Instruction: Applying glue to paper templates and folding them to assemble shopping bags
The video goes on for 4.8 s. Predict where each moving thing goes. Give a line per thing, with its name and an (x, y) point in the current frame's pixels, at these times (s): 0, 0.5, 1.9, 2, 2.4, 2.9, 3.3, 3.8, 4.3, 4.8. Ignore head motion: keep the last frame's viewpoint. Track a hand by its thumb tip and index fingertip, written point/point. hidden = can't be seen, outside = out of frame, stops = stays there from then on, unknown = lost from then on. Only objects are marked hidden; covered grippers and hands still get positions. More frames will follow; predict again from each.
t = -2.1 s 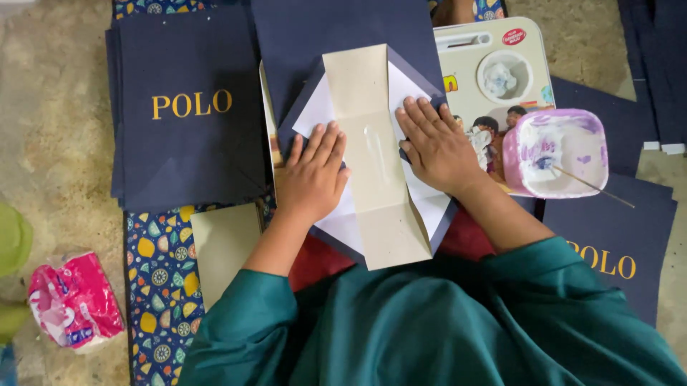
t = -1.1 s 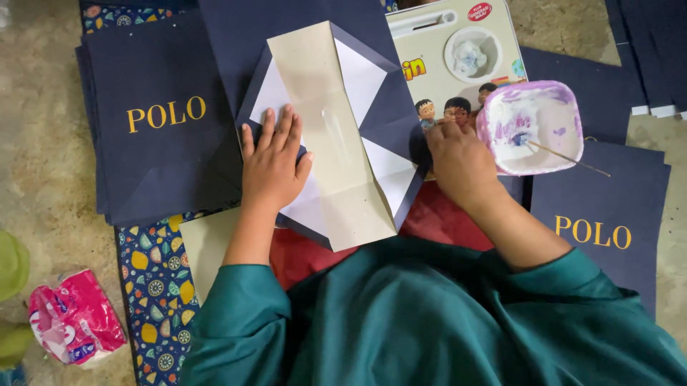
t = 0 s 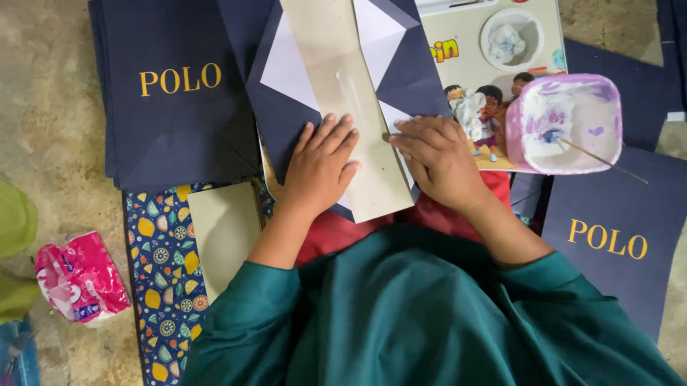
navy paper bag with cardboard base insert: (343, 84) (338, 88) (340, 79) (338, 78) (328, 75) (331, 79) (330, 77) (331, 80) (328, 77) (325, 62)
thin wooden glue brush: (596, 158) (596, 158) (600, 149) (572, 168) (480, 133) (451, 201) (473, 129) (446, 205) (463, 203) (605, 152)
left hand: (358, 168)/(357, 134) (361, 166)/(359, 136) (398, 173)/(410, 146) (397, 177)/(409, 145) (393, 169)/(404, 137) (393, 168)/(406, 136) (393, 169)/(404, 137) (394, 167)/(406, 134) (393, 165)/(404, 135) (403, 136)/(407, 109)
right hand: (404, 154)/(392, 142) (399, 156)/(390, 150) (613, 149)/(605, 149) (552, 157)/(544, 155) (459, 132)/(459, 130) (440, 198)/(450, 202) (465, 133)/(463, 126) (437, 205)/(446, 208) (479, 204)/(470, 205) (616, 154)/(596, 149)

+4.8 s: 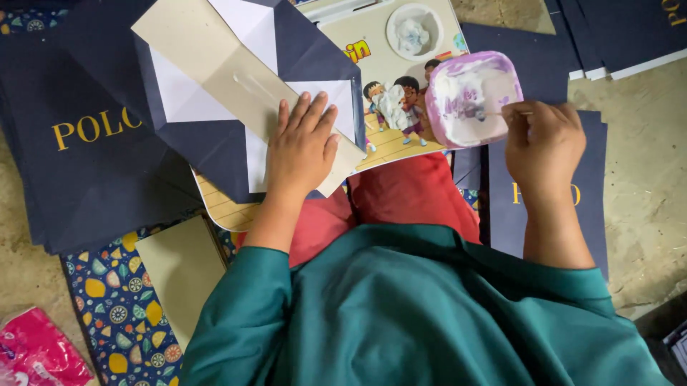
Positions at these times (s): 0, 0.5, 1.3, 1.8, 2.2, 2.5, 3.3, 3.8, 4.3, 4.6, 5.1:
navy paper bag with cardboard base insert: (242, 77) (242, 76) (242, 82) (244, 83) (235, 82) (235, 79) (241, 91) (249, 93) (249, 89) (250, 91) (263, 123)
thin wooden glue brush: (515, 114) (508, 103) (352, 206) (352, 213) (503, 109) (507, 110) (261, 196) (350, 193) (274, 196) (339, 194) (554, 87)
left hand: (337, 135)/(334, 108) (331, 134)/(336, 107) (330, 129)/(335, 106) (330, 129)/(335, 107) (327, 127)/(334, 109) (245, 157)/(231, 132) (228, 169)/(223, 147) (229, 169)/(224, 146) (229, 169)/(223, 146) (229, 169)/(223, 146) (220, 203)/(222, 174)
right hand: (524, 114)/(507, 113) (514, 105)/(506, 105) (362, 212)/(355, 212) (368, 220)/(361, 221) (519, 114)/(506, 115) (516, 110)/(504, 109) (260, 192)/(255, 197) (349, 193)/(346, 195) (275, 192)/(270, 196) (338, 191)/(334, 198) (588, 104)/(577, 100)

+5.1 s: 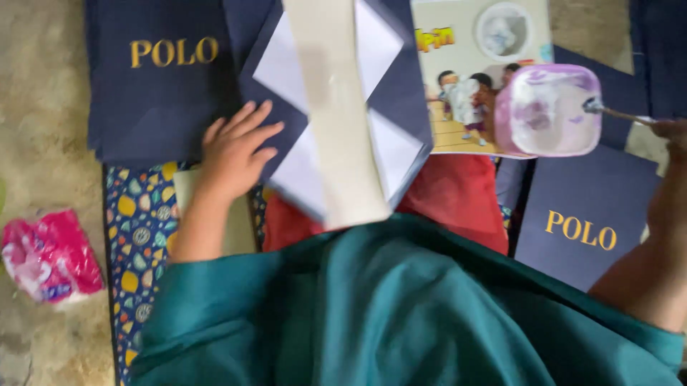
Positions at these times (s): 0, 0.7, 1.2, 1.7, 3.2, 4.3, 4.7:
navy paper bag with cardboard base insert: (333, 86) (311, 138) (310, 140) (313, 138) stops
thin wooden glue brush: (635, 118) (581, 111) (442, 116) (382, 87) (575, 112) (374, 49) (310, 26)
left hand: (272, 153)/(281, 125) (339, 145)/(349, 103) (343, 147)/(350, 99) (346, 146)/(349, 101) (342, 147)/(335, 98) (347, 148)/(333, 102) (347, 147)/(332, 104)
right hand: (668, 142)/(656, 136) (584, 119)/(574, 112) (455, 125)/(448, 128) (402, 93)/(380, 91) (593, 118)/(575, 113) (385, 45)/(369, 50) (314, 18)/(305, 28)

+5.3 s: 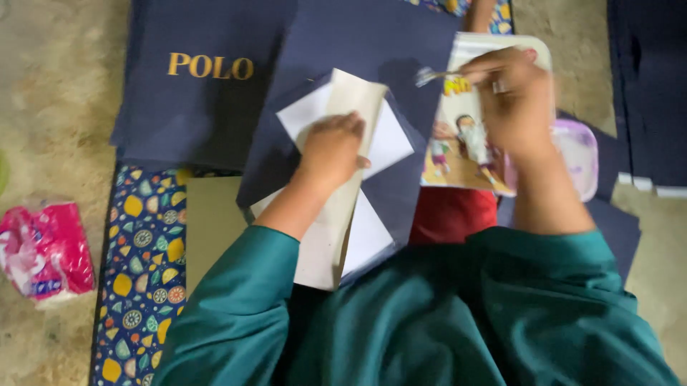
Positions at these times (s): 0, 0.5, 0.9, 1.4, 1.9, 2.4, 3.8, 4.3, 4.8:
navy paper bag with cardboard base insert: (339, 159) (371, 143) (373, 139) (373, 142) (365, 144) (367, 140) (363, 142) (365, 143) (369, 140)
thin wooden glue brush: (466, 73) (609, 159) (620, 146) (333, 111) (342, 73) (320, 112) (343, 70) (327, 124) (349, 99)
left hand: (368, 167)/(359, 125) (394, 137)/(385, 93) (315, 158)/(301, 131) (314, 169)/(297, 143) (310, 167)/(295, 144) (315, 168)/(264, 128) stops
right hand: (489, 71)/(474, 78) (602, 159)/(606, 158) (630, 138)/(627, 141) (334, 109)/(330, 107) (347, 73)/(341, 76) (318, 114)/(315, 119) (350, 71)/(342, 74) (327, 125)/(329, 133) (350, 108)/(342, 116)

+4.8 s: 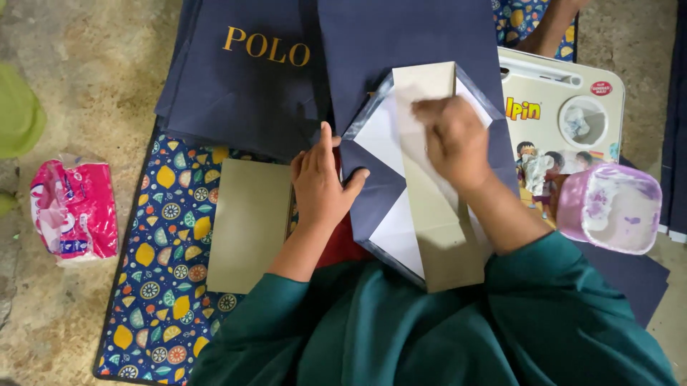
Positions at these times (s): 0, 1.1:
navy paper bag with cardboard base insert: (432, 152) (438, 133)
thin wooden glue brush: (427, 109) outside
left hand: (366, 172)/(324, 126) (370, 132)/(363, 71)
right hand: (425, 118)/(415, 126) outside

